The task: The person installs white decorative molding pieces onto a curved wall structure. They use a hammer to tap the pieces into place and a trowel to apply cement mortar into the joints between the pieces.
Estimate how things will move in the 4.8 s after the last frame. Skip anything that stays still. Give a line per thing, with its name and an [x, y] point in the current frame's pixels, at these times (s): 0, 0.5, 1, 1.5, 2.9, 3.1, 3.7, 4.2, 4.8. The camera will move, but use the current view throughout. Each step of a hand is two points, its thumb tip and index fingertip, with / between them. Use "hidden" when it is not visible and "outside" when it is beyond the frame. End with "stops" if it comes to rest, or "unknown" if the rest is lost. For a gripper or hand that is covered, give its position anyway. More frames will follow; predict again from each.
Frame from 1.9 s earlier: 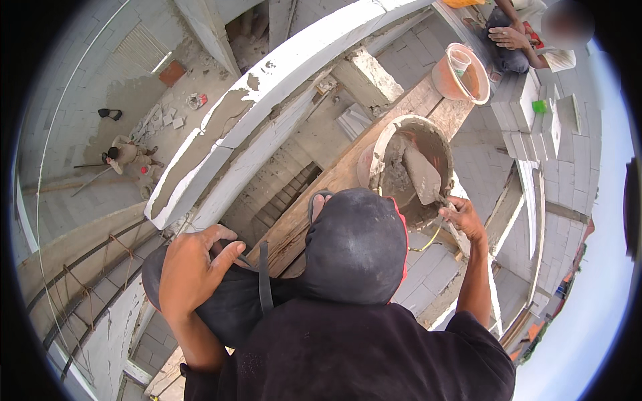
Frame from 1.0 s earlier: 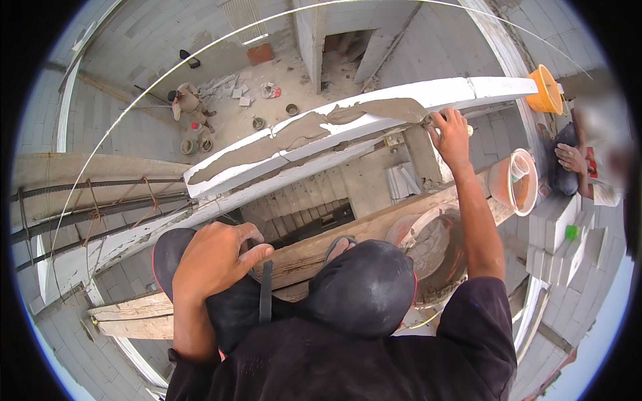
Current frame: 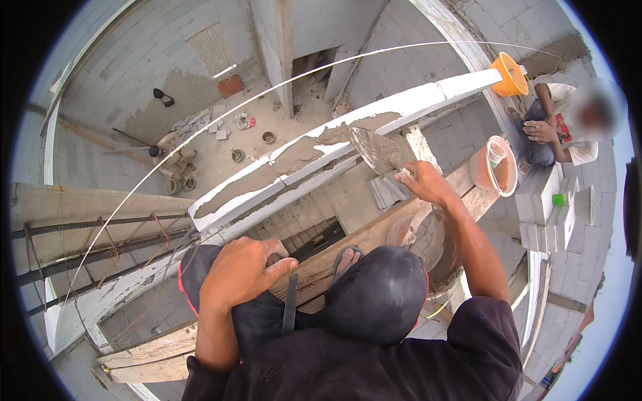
steel trowel with wooden handle: [381, 155] [359, 169] [399, 134] hidden [423, 260] [439, 263] [452, 256] [415, 116] [438, 137]
left hand: [295, 264]/[276, 256] [272, 287]/[263, 278] [278, 281]/[266, 272] [294, 265]/[272, 262] [276, 270]/[269, 262] [277, 267]/[270, 259] [286, 268]/[275, 262] [287, 274]/[276, 267] [266, 282]/[256, 274]
right hand: [399, 175]/[409, 174] [365, 178]/[361, 194] [403, 152]/[411, 153] [430, 160]/[428, 161] [436, 279]/[434, 293] [448, 289]/[442, 301] [458, 277]/[449, 288] [409, 148]/[417, 145] [426, 176]/[425, 169]

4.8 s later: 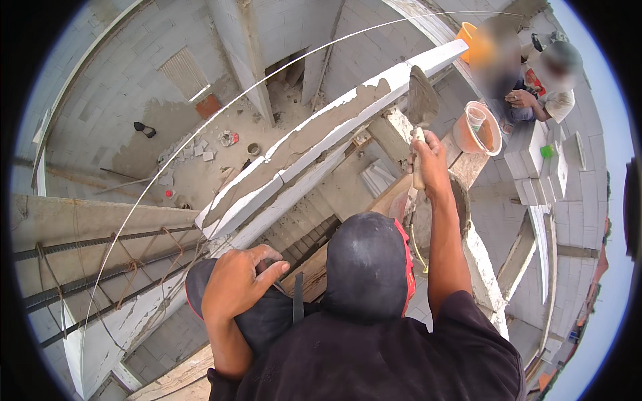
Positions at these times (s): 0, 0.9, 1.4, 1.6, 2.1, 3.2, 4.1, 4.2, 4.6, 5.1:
steel trowel with wooden handle: [420, 110] [430, 209] [435, 237] stops
left hand: [287, 267]/[276, 263] [284, 255]/[276, 254] [314, 271]/[298, 269] [333, 299]/[309, 307] outside outside [268, 372]/[256, 333] [263, 379]/[251, 333] outside/[201, 386] [256, 382]/[258, 354]
right hand: [415, 145]/[414, 140] [435, 218]/[442, 201] [374, 263]/[379, 230] [389, 274]/[391, 251] [450, 351]/[443, 316] [502, 361]/[489, 376] [507, 377]/[492, 373] [506, 377]/[491, 374] outside outside/[494, 397]

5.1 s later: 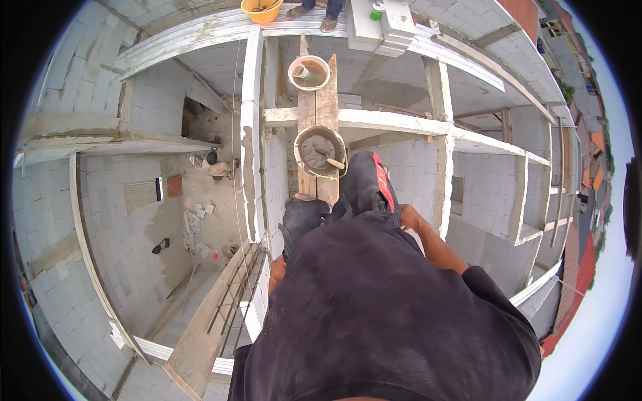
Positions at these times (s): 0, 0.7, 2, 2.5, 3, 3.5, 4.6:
left hand: [291, 256]/[290, 251] [299, 205]/[301, 208] [330, 208]/[323, 214] [326, 190]/[316, 192] [324, 184]/[317, 186] [318, 179]/[312, 183] [314, 180]/[312, 184]
right hand: [393, 218]/[390, 215] [424, 131]/[427, 128] [398, 35]/[399, 36] [395, 88]/[395, 92] [392, 92]/[390, 95] [396, 83]/[395, 86] [400, 79]/[398, 82]

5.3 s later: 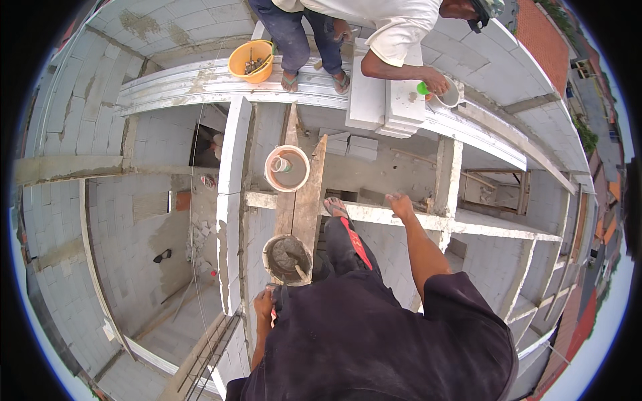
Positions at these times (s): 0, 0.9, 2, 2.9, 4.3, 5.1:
white lightweight concrete block: [405, 92] [400, 93] [369, 166] [165, 229] [218, 298] [221, 299]
left hand: [269, 289]/[270, 290] [375, 120]/[365, 123] [396, 201]/[399, 208] [184, 309]/[171, 276] [281, 278]/[285, 278] [271, 282]/[276, 281]
right hand: [387, 196]/[391, 196] [411, 112]/[426, 122] [406, 153]/[408, 162] [181, 283]/[142, 248] [215, 287]/[203, 288] [218, 287]/[206, 288]

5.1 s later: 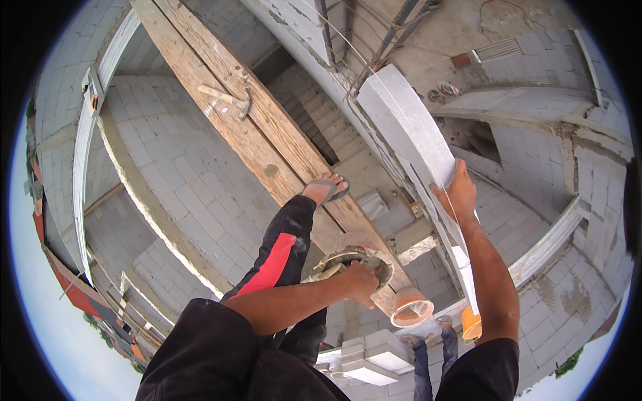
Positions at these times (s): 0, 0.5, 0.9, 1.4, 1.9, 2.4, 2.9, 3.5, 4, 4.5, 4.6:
white lightweight concrete block: [413, 135] [412, 136] [429, 157] [435, 176] [437, 177] [435, 172] [435, 179] [436, 179] [433, 177] [420, 167] [431, 166]
left hand: [368, 309]/[359, 293] [368, 308]/[360, 289] [376, 278]/[379, 252] [417, 167]/[451, 146] [411, 154]/[444, 139] [409, 154]/[443, 139] [409, 171]/[441, 153] [384, 155]/[396, 108] [368, 152]/[393, 108] [346, 105]/[331, 105] [346, 110]/[332, 101]
right hand: [436, 185]/[456, 161] [435, 187]/[455, 164] [451, 181]/[462, 170] [451, 302]/[453, 292] [448, 231]/[460, 222] [444, 232]/[464, 224] [456, 247]/[461, 249] [460, 247]/[457, 248] [457, 247]/[457, 248] [464, 251]/[479, 257] [464, 234]/[490, 237]

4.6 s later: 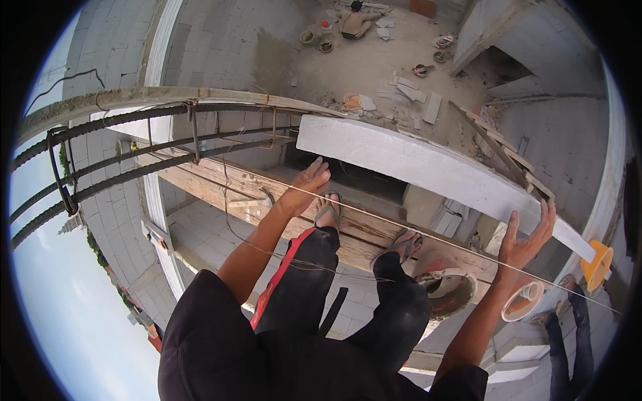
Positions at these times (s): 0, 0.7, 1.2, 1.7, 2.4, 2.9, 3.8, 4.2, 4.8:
white lightweight concrete block: [426, 167] [393, 153] [389, 153] [393, 154] [397, 153] [380, 169] [380, 169] [374, 166] [405, 174]
claw hammer with wooden handle: [251, 204] [251, 204] [251, 204] [251, 204] [250, 204] [288, 186] [411, 212] [386, 162] [469, 191]
left hand: [321, 169]/[318, 161] [337, 135]/[329, 123] [338, 132]/[334, 122] [318, 152]/[309, 138] [261, 202]/[258, 196] [296, 187]/[285, 175] [340, 188]/[344, 166] [323, 161]/[316, 143] [337, 164]/[345, 143]
right hand: [513, 212]/[543, 198] [437, 183]/[439, 136] [440, 182]/[439, 140] [433, 188]/[445, 134] [445, 193]/[463, 143] [382, 223]/[387, 205] [407, 223]/[420, 210] [404, 182]/[428, 175] [466, 210]/[487, 210]

